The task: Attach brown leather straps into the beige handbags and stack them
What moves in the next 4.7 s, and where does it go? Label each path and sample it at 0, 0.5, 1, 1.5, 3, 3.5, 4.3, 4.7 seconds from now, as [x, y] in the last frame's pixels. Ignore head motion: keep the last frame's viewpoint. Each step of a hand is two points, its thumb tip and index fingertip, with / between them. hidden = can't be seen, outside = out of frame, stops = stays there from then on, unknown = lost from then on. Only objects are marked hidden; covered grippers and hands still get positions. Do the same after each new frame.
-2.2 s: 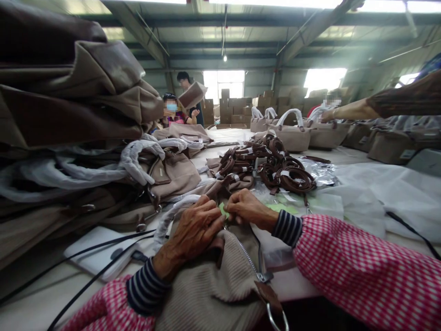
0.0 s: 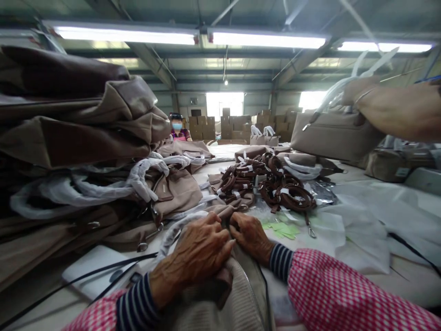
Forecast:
beige ribbed handbag: [231, 285] [232, 269] [225, 273] [229, 269] [222, 286] [220, 294] [218, 295] [218, 299]
coiled brown leather strap: [271, 193] [271, 193] [271, 193] [271, 193] [255, 243] stops
left hand: [235, 239]/[226, 247] [224, 222]/[227, 222] [227, 220]/[228, 223] [230, 218]/[229, 223] [224, 218]/[223, 221] stops
right hand: [232, 226]/[233, 228] [236, 222]/[232, 224] [236, 222]/[231, 224] [264, 187]/[265, 185] [295, 235]/[300, 240] [320, 268]/[331, 275] [288, 224]/[294, 231] [295, 237]/[296, 239]

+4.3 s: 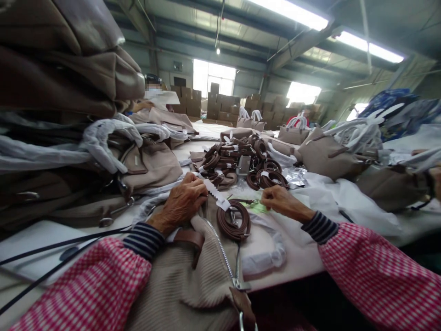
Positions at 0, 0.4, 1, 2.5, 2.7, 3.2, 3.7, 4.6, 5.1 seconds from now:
coiled brown leather strap: [234, 220] [234, 220] [234, 220] [234, 226] [245, 230] stops
right hand: [264, 203]/[269, 210] [271, 214]/[271, 216] [259, 206]/[263, 210] [258, 239]/[245, 240] [271, 230]/[256, 231] [252, 199]/[256, 204] [235, 195]/[236, 199] [250, 204]/[252, 210] [248, 206]/[252, 212]

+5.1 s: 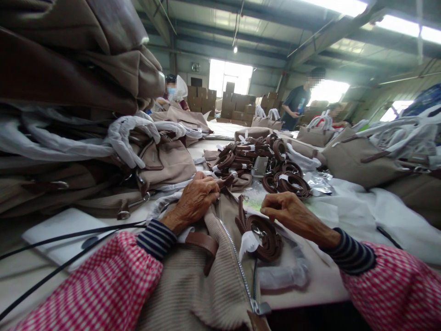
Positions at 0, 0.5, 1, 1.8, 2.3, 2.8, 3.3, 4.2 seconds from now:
right hand: [265, 211]/[269, 218] [251, 202]/[247, 198] [245, 195]/[245, 201] [236, 201]/[235, 206] [242, 199]/[241, 207] stops

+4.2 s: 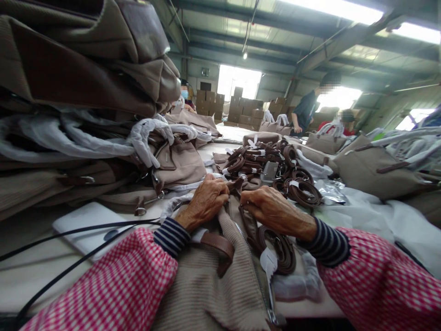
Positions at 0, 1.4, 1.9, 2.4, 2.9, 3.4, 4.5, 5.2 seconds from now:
right hand: [251, 206]/[252, 212] [250, 207]/[251, 214] [251, 207]/[253, 213] [251, 206]/[253, 213] [250, 207]/[252, 213] [250, 206]/[252, 212] [249, 206]/[252, 213] [241, 207]/[238, 211]

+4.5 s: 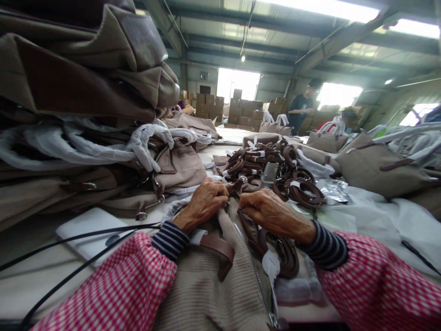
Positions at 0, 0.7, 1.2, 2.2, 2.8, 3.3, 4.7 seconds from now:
beige ribbed handbag: [218, 270] [220, 267] [219, 268] [222, 269] [222, 261] stops
coiled brown leather strap: [276, 252] [273, 252] [273, 252] [275, 248] [269, 247] stops
left hand: [225, 199]/[227, 205] [224, 203]/[230, 205] [228, 204]/[228, 206] [230, 197]/[231, 198] [234, 198]/[234, 196] [235, 196]/[234, 200] [233, 195]/[230, 200]
right hand: [250, 208]/[253, 215] [242, 209]/[239, 214] [242, 211]/[240, 214] [254, 208]/[254, 213] [237, 185]/[239, 190] [239, 187]/[239, 196] [234, 192]/[238, 201]

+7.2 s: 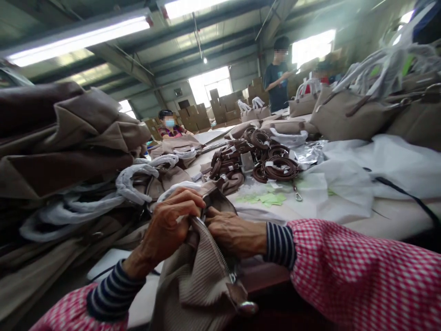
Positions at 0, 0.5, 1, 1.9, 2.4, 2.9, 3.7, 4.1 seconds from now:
beige ribbed handbag: [200, 271] [199, 259] [196, 260] [192, 260] [191, 269] [192, 266] [189, 263] [187, 262]
left hand: [188, 212]/[197, 223] [191, 216]/[199, 223] [195, 209]/[206, 206] [199, 214]/[200, 212] [197, 219]/[200, 219] [203, 220]/[200, 225] [198, 221]/[200, 223] [203, 217]/[201, 221]
right hand: [206, 248]/[209, 252] [217, 214]/[210, 219] [213, 214]/[205, 212] [206, 195]/[206, 195] [210, 193]/[209, 193] stops

